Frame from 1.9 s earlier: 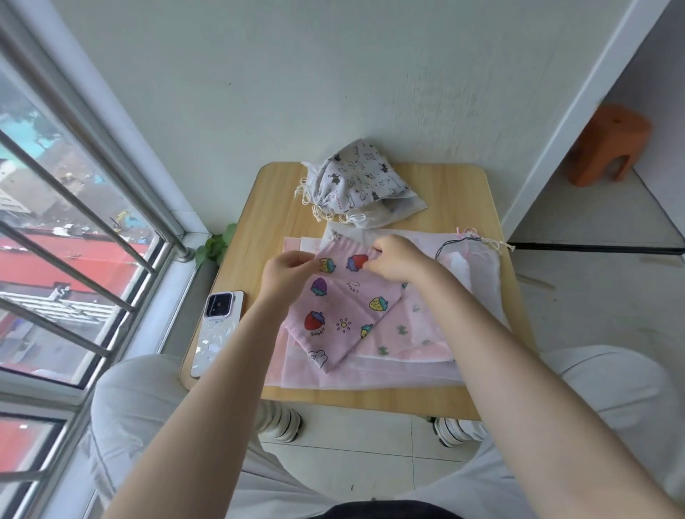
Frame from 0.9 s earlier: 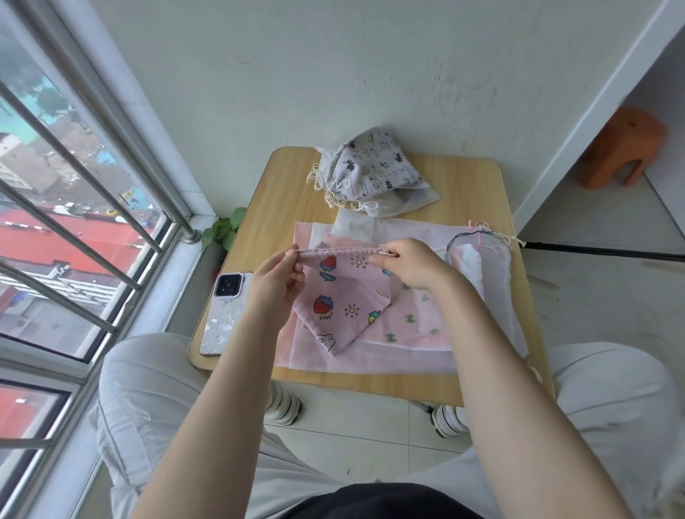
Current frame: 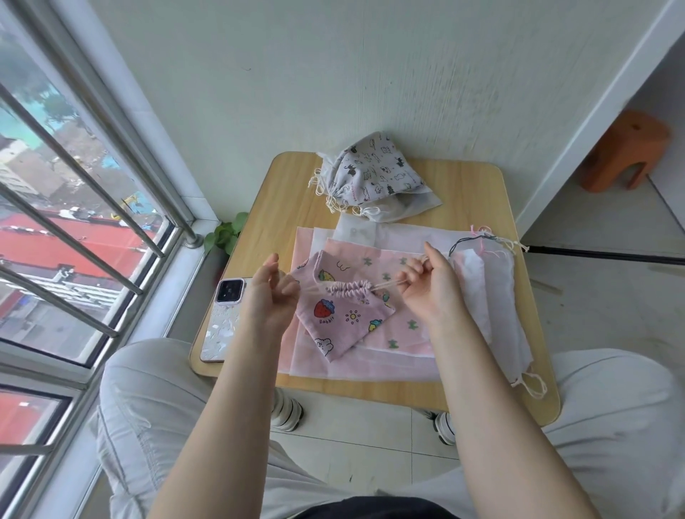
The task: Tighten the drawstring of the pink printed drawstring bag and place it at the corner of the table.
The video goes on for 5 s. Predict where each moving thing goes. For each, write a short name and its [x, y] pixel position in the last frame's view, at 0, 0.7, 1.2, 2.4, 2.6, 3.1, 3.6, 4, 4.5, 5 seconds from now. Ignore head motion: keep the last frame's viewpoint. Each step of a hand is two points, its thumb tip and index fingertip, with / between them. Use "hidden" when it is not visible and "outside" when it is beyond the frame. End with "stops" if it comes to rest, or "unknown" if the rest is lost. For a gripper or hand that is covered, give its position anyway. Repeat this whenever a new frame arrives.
pink strawberry-print drawstring bag: [340, 305] [338, 308] [342, 315] [338, 310] [339, 302] [341, 316] [342, 319] [345, 318] [346, 316] [351, 322]
left hand: [283, 268]/[280, 262] [301, 241]/[304, 222] [332, 276]/[332, 283] [364, 281]/[357, 303] [354, 289]/[347, 313] [358, 271]/[356, 295] [356, 272]/[357, 286] [351, 265]/[354, 277] [360, 285]/[359, 274] [346, 266]/[352, 264]
right hand: [421, 245]/[428, 264] [391, 238]/[388, 255] [383, 284]/[390, 300] [368, 289]/[372, 310] [375, 263]/[378, 285] [362, 256]/[363, 278] [357, 287]/[360, 291] [361, 276]/[366, 285] [372, 280]/[365, 276] [361, 271]/[361, 273]

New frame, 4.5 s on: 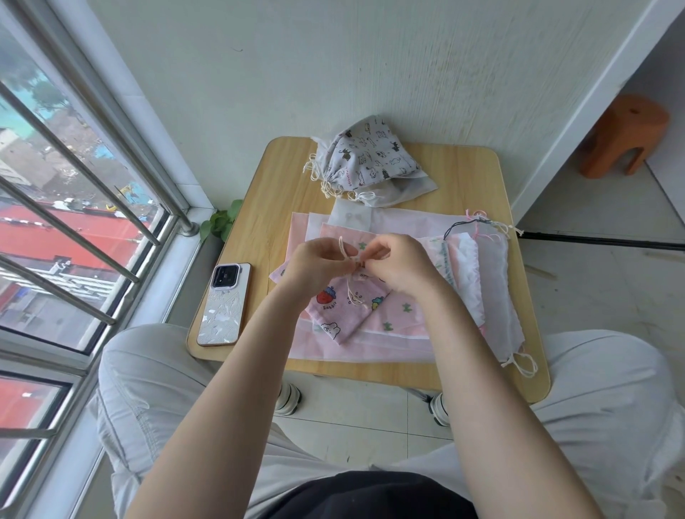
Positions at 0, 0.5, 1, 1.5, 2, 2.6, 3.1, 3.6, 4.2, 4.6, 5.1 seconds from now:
pink strawberry-print drawstring bag: [340, 299] [346, 304] [341, 308] [342, 308] [344, 308] [356, 307] stops
left hand: [355, 268]/[354, 258] [341, 249]/[346, 248] [349, 253]/[348, 250] [360, 251]/[360, 256] [353, 249]/[356, 256] [325, 246]/[328, 255] [345, 249]/[341, 257] [347, 262]/[344, 250] [354, 245]/[363, 255] [347, 241]/[350, 254] [356, 258]/[360, 274]
right hand: [367, 263]/[360, 260] [356, 254]/[356, 256] [360, 261]/[356, 252] [365, 255]/[363, 253] [399, 233]/[393, 246] [416, 229]/[408, 239] [362, 259]/[372, 260] [357, 264]/[367, 253] [355, 266]/[368, 260] [362, 267]/[363, 271] [369, 253]/[353, 238]

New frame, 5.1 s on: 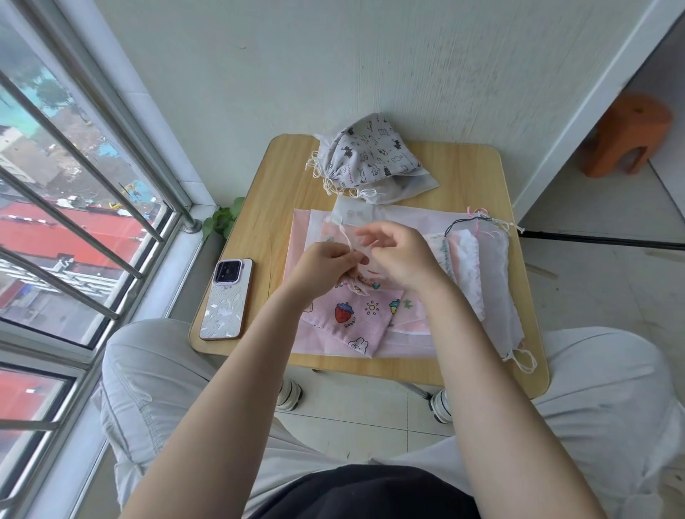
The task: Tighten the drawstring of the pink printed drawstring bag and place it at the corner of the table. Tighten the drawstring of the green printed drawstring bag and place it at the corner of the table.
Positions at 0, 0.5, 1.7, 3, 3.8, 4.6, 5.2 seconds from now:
pink strawberry-print drawstring bag: [354, 304] [353, 307] [355, 311] [357, 309] [370, 159] [379, 157] [379, 157]
translucent green cactus-print drawstring bag: [408, 307] [408, 307] [408, 307] [408, 307] [408, 307] [400, 276] [399, 278]
left hand: [357, 254]/[361, 270] [345, 249]/[354, 261] [352, 261]/[352, 253] [359, 269]/[361, 244] [350, 164]/[339, 171] [365, 245]/[372, 239] [405, 236]/[402, 226]
right hand: [370, 249]/[355, 234] [368, 254]/[368, 253] [364, 254]/[365, 267] [368, 232]/[372, 231] [393, 134]/[392, 108] [435, 222]/[424, 220] [395, 228]/[410, 227]

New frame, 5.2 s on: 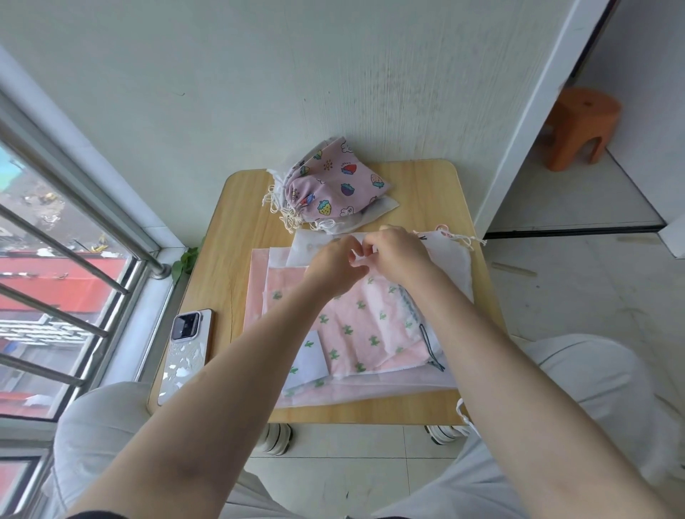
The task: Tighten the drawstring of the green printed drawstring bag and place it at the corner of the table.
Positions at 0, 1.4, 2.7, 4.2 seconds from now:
translucent green cactus-print drawstring bag: [348, 324] [286, 341] [298, 356] [309, 361]
left hand: [364, 267]/[360, 256] [285, 255]/[296, 262] [237, 260]/[248, 262] [304, 258]/[311, 266]
right hand: [353, 261]/[368, 257] [307, 279]/[310, 277] [355, 228]/[372, 250] [316, 282]/[318, 297]

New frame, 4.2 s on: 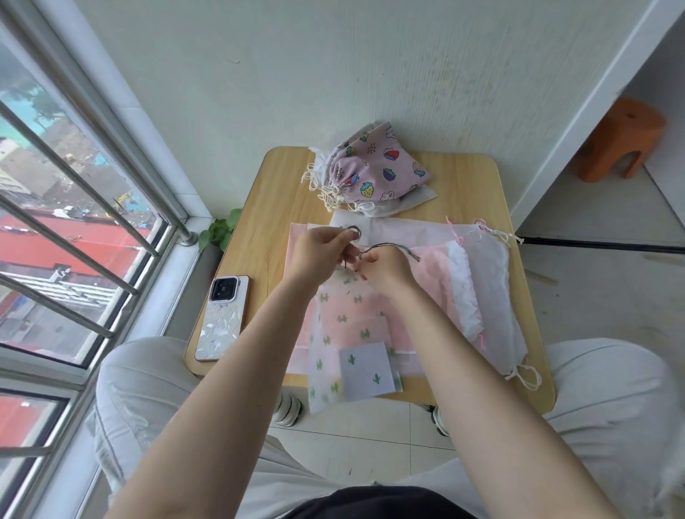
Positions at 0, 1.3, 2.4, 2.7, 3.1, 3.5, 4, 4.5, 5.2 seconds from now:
left hand: [350, 234]/[355, 243] [355, 266]/[358, 254] [336, 256]/[341, 248] [337, 248]/[341, 250] [337, 244]/[343, 250] [330, 245]/[339, 252] [312, 257]/[314, 267] [281, 243]/[277, 239] [340, 272]/[327, 273]
right hand: [355, 260]/[355, 274] [353, 269]/[357, 279] [360, 268]/[343, 262] [363, 261]/[349, 253] [357, 251]/[351, 245] [378, 263]/[369, 255] [401, 233]/[391, 238] [371, 281]/[366, 277] [372, 277]/[369, 281]

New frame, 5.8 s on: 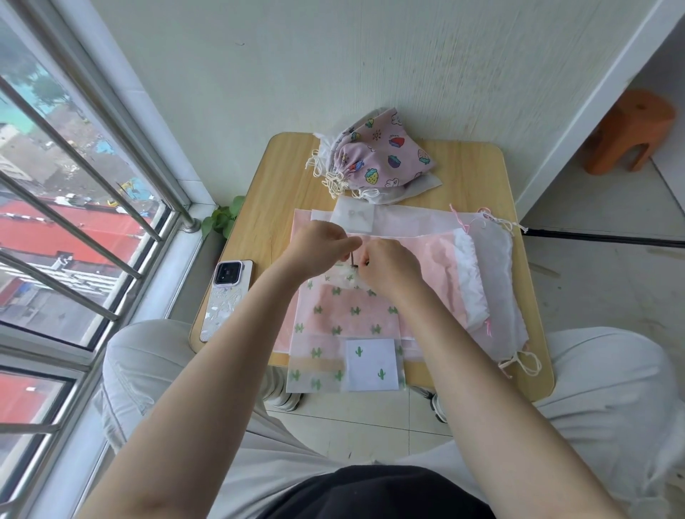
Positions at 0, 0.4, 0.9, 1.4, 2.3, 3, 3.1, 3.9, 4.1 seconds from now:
left hand: [356, 238]/[345, 259] [359, 249]/[365, 260] [350, 260]/[357, 263] [340, 244]/[348, 254] [357, 250]/[356, 251] [355, 253]/[357, 252] [362, 252]/[360, 252] [333, 280]/[324, 275] [342, 268]/[336, 246]
right hand: [373, 259]/[373, 266] [368, 257]/[365, 259] [362, 236]/[358, 243] [348, 250]/[347, 245] [360, 253]/[361, 247] [364, 246]/[358, 250] [362, 246]/[358, 250] [377, 230]/[389, 233] [377, 229]/[387, 233]

